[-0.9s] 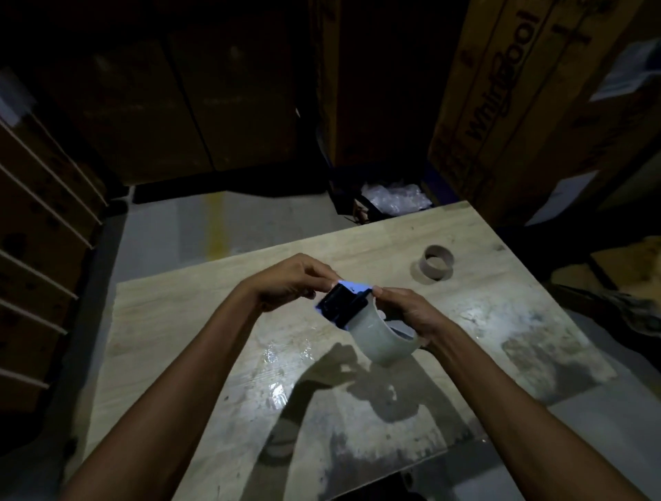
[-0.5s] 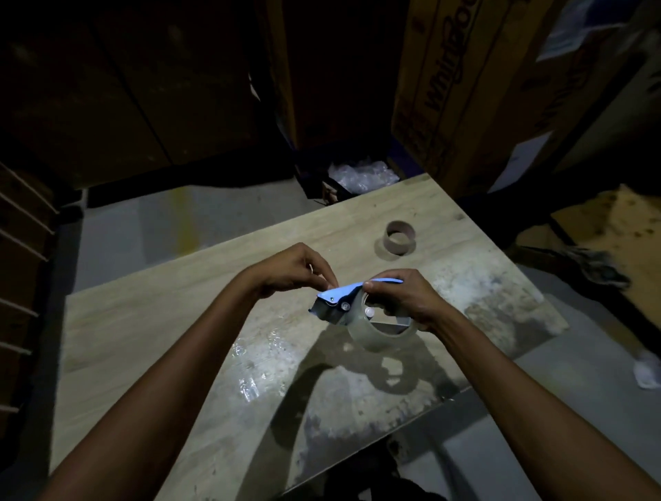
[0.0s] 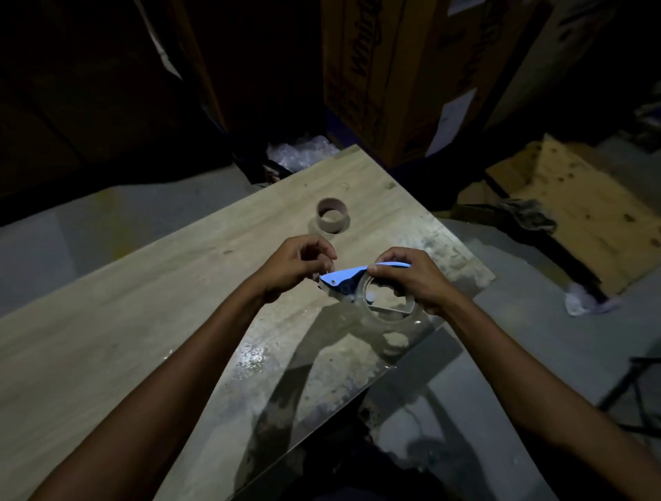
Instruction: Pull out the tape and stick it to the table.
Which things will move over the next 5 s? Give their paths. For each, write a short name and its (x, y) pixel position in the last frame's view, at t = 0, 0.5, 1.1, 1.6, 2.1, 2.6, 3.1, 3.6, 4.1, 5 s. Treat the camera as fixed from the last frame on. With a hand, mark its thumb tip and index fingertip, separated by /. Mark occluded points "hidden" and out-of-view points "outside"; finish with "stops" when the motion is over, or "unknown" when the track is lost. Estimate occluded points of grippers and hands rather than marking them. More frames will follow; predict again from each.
blue tape dispenser with clear tape roll: (374, 289) (427, 302) (464, 314) (468, 343) (460, 346) (452, 344) (443, 339) (433, 334) (430, 333) (472, 376)
left hand: (321, 267)/(331, 262) (382, 269)/(378, 254) (401, 279)/(398, 283) (419, 316)/(420, 318) (417, 319)/(414, 320) (413, 348)/(428, 328) (409, 351)/(423, 332) (412, 346)/(408, 341) (412, 347)/(412, 344) (416, 344)/(429, 324)
right hand: (369, 268)/(376, 273) (421, 283)/(420, 274) (454, 302)/(454, 295) (458, 336)/(463, 327) (450, 338)/(458, 331) (444, 340)/(455, 334) (435, 333)/(431, 307) (409, 305)/(408, 300) (406, 308)/(407, 302) (454, 372)/(458, 350)

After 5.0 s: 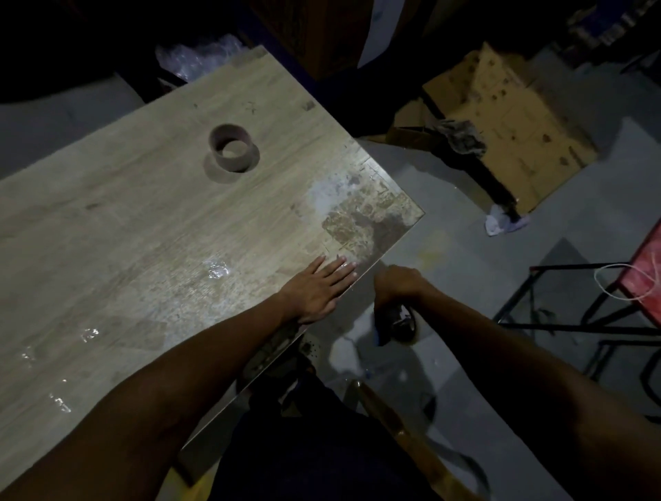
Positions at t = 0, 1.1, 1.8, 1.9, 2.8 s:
blue tape dispenser with clear tape roll: (395, 322) (188, 291) (133, 291) (135, 288) (142, 288)
left hand: (340, 296)/(354, 272) (104, 328)/(124, 331) (110, 289)/(109, 295) (113, 289)/(108, 295) (125, 294)/(118, 292)
right hand: (376, 321)/(382, 297) (166, 267)/(183, 269) (127, 255)/(138, 267) (129, 255)/(141, 265) (146, 260)/(150, 269)

